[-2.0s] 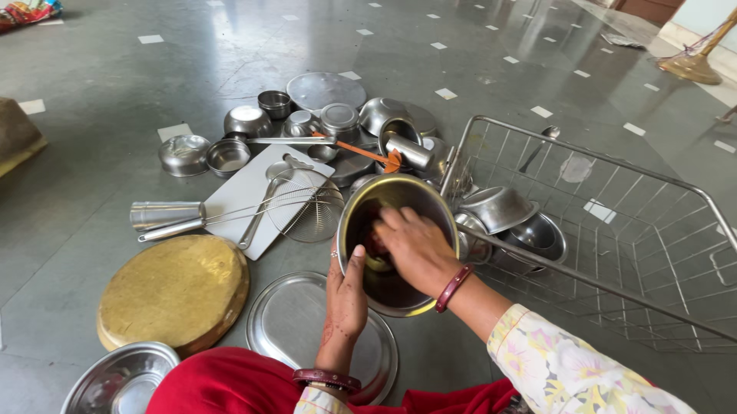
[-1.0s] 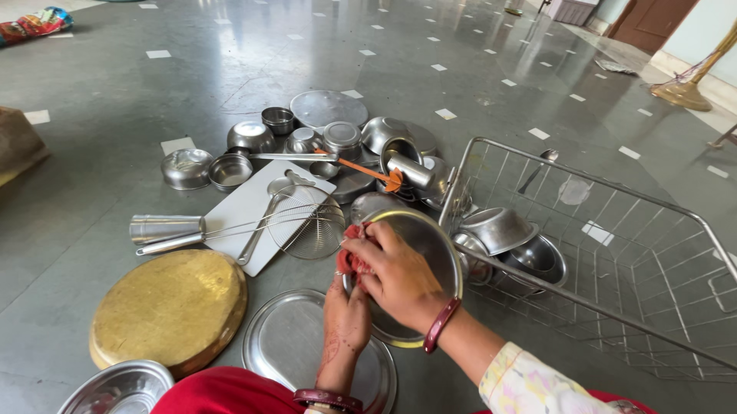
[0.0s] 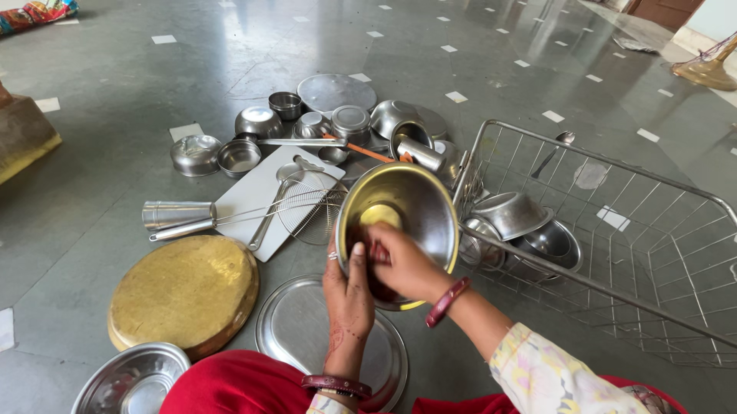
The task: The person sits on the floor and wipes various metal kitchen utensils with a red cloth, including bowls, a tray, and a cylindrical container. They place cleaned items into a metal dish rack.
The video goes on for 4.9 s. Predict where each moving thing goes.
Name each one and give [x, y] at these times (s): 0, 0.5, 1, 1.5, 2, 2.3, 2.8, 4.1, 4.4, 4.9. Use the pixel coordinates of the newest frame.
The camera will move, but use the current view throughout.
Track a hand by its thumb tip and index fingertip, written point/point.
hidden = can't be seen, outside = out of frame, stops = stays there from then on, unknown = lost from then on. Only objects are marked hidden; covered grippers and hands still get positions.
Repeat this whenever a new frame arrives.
steel mixing bowl: [397, 236] [383, 240] [376, 259] [399, 246] [394, 247] [367, 238] [374, 273] [365, 250] [376, 246] [370, 231]
red cloth: [375, 253] [389, 268] [379, 202] [379, 229] [401, 260] [363, 300] [432, 245] [379, 200] [356, 242] [430, 240]
left hand: [359, 245]/[344, 218] [349, 254]/[329, 220] [351, 260]/[343, 225] [354, 250]/[350, 234] [351, 247]/[341, 223] [331, 256]/[318, 236] [299, 251]/[293, 238] [306, 255]/[341, 261] [318, 251]/[338, 262] [312, 255]/[326, 247]
right hand: [372, 269]/[362, 243] [397, 281]/[388, 251] [384, 219]/[376, 188] [381, 240]/[389, 208] [413, 284]/[404, 245] [367, 331]/[354, 285] [417, 271]/[399, 250] [376, 208]/[379, 191] [350, 264]/[339, 232] [436, 223]/[422, 221]

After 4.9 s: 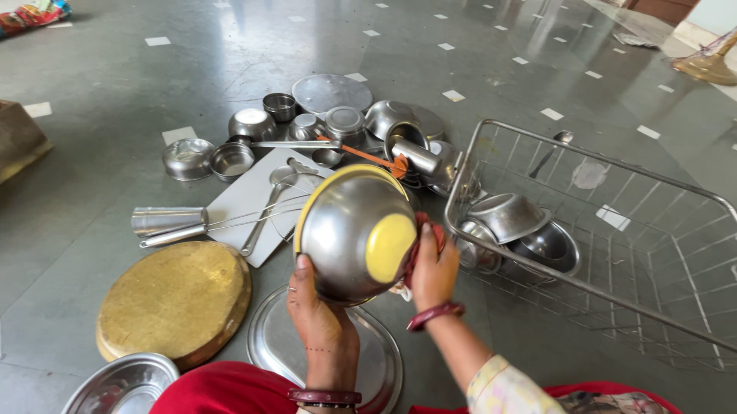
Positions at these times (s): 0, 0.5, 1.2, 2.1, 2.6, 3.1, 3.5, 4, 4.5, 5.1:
steel mixing bowl: [358, 236] [349, 232] [362, 264] [355, 256] [368, 237] [384, 221] [390, 247] [387, 248] [410, 257] [412, 256]
red cloth: [421, 243] [394, 240] [316, 245] [408, 298] [348, 271] [366, 246] [378, 247] [357, 277] [381, 244] [390, 239]
left hand: [298, 262]/[312, 253] [300, 263]/[308, 251] [297, 263]/[323, 258] [286, 262]/[328, 246] [322, 249]/[338, 245] [342, 255]/[344, 234] [338, 252]/[342, 237] [334, 260]/[348, 251] [361, 258]/[372, 240] [371, 266]/[361, 232]
right hand: [426, 226]/[413, 224] [390, 243]/[395, 228] [320, 258]/[310, 242] [348, 261]/[346, 234] [372, 323]/[350, 283] [374, 289]/[356, 259] [409, 310]/[374, 267] [364, 328]/[348, 275] [391, 273]/[376, 244] [386, 235]/[387, 221]

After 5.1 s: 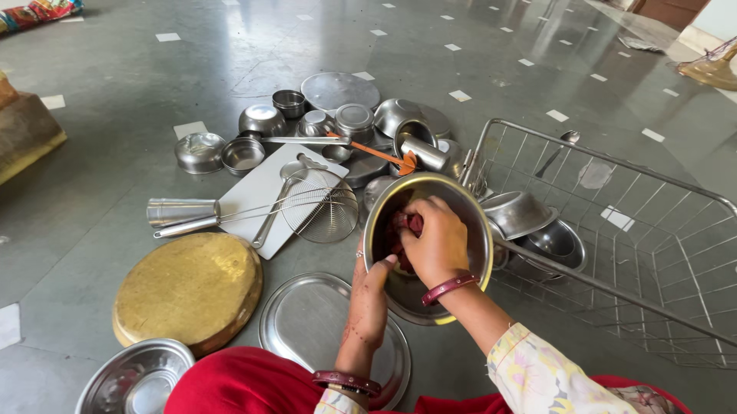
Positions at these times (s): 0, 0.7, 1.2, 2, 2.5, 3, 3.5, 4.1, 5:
steel mixing bowl: [427, 247] [410, 238] [423, 248] [368, 228] [476, 145] [537, 180] [523, 188] [516, 202] [509, 199]
red cloth: [407, 230] [400, 203] [417, 220] [438, 277] [486, 242] [526, 212] [505, 205] [506, 210] [356, 331]
left hand: [388, 256]/[377, 224] [367, 250]/[365, 230] [385, 263]/[377, 234] [337, 248]/[316, 238] [481, 171]/[446, 130] [511, 196]/[499, 166] [493, 197]/[485, 181] [436, 212]/[436, 201] [310, 265]/[302, 261]
right hand: [403, 226]/[404, 213] [405, 225]/[394, 211] [420, 218]/[414, 209] [441, 268]/[442, 259] [507, 213]/[507, 220] [545, 213]/[536, 197] [522, 200]/[508, 186] [529, 188]/[527, 197] [349, 336]/[358, 313]

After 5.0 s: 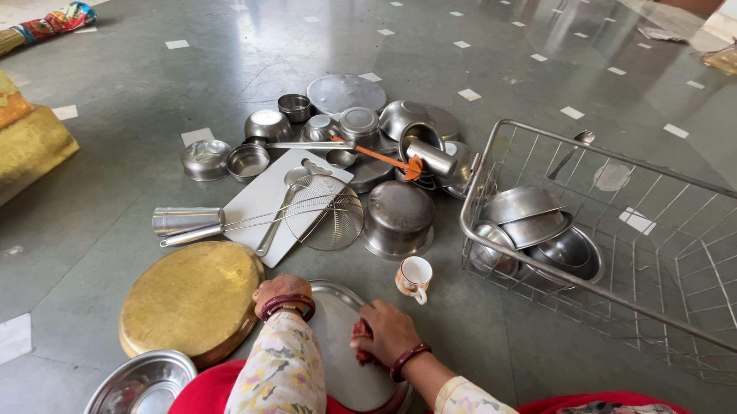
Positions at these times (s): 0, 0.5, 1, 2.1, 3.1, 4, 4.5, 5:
red cloth: [362, 340] [390, 319] [400, 311] [340, 230] [343, 219] [323, 204] [312, 254] [346, 294]
oval steel tray: [337, 347] [355, 343] [367, 332] [346, 282] [333, 266] [331, 283] [339, 272] [323, 268]
left hand: [316, 272]/[309, 268] [307, 281]/[302, 279] [308, 289]/[304, 286] [315, 211]/[316, 229] [312, 216]/[293, 233] [304, 226]/[306, 228] [286, 229]/[288, 230] [274, 225]/[279, 227]
right hand: [354, 346]/[363, 322] [385, 315]/[394, 306] [400, 306]/[407, 297] [337, 213]/[338, 205] [350, 198]/[347, 192] [321, 220]/[323, 212] [307, 289]/[308, 270] [344, 281]/[350, 277]

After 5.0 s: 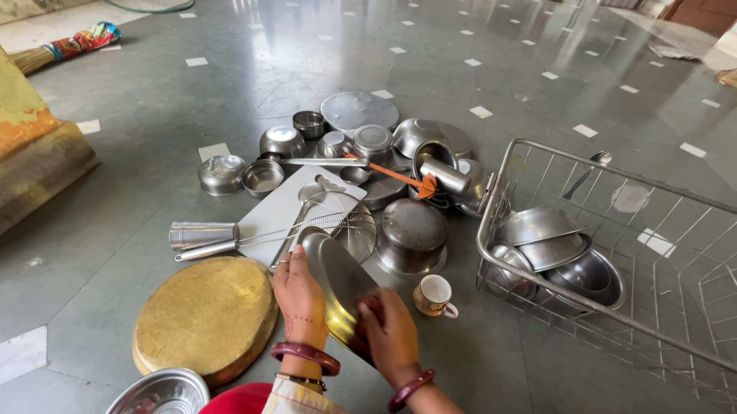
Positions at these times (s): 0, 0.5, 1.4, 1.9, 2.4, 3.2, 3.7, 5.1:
red cloth: [366, 320] [354, 318] [367, 261] [345, 259] [381, 222] [388, 234] [406, 296] [360, 282]
oval steel tray: [343, 293] [352, 287] [345, 289] [364, 293] stops
left hand: [294, 249]/[299, 249] [305, 243]/[315, 272] [308, 246]/[322, 274] [321, 245]/[332, 266] [344, 239]/[346, 254] [346, 243]/[348, 263] [328, 241]/[335, 264] [316, 243]/[328, 266]
right hand: [364, 306]/[370, 302] [337, 331]/[354, 302] [365, 279]/[373, 256] [336, 309]/[340, 266] [382, 227]/[384, 215] [390, 242]/[388, 232] [405, 301]/[406, 287] [353, 302]/[361, 282]

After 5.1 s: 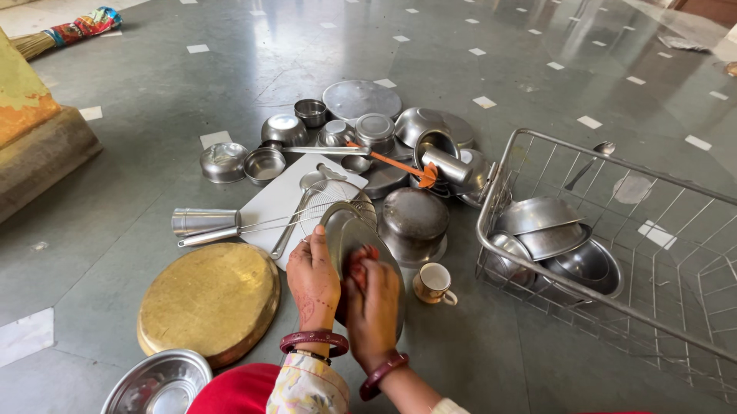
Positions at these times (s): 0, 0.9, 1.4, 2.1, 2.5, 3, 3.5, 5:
red cloth: [360, 266] [367, 295] [411, 259] [433, 251] [379, 250] [360, 284] [376, 293] [348, 309]
oval steel tray: [363, 274] [344, 275] [371, 280] [386, 302] [384, 299] [383, 290] [374, 291] [372, 276]
left hand: [318, 226]/[328, 250] [299, 240]/[307, 238] [319, 220]/[278, 224] [353, 240]/[340, 231] [349, 234]/[342, 234] [342, 242]/[334, 232] [337, 241]/[326, 236] [330, 254]/[336, 225]
right hand: [352, 285]/[361, 266] [357, 329]/[372, 287] [399, 269]/[410, 254] [430, 243]/[442, 231] [370, 277]/[390, 233] [348, 322]/[349, 303] [383, 312]/[387, 279] [355, 318]/[349, 302]

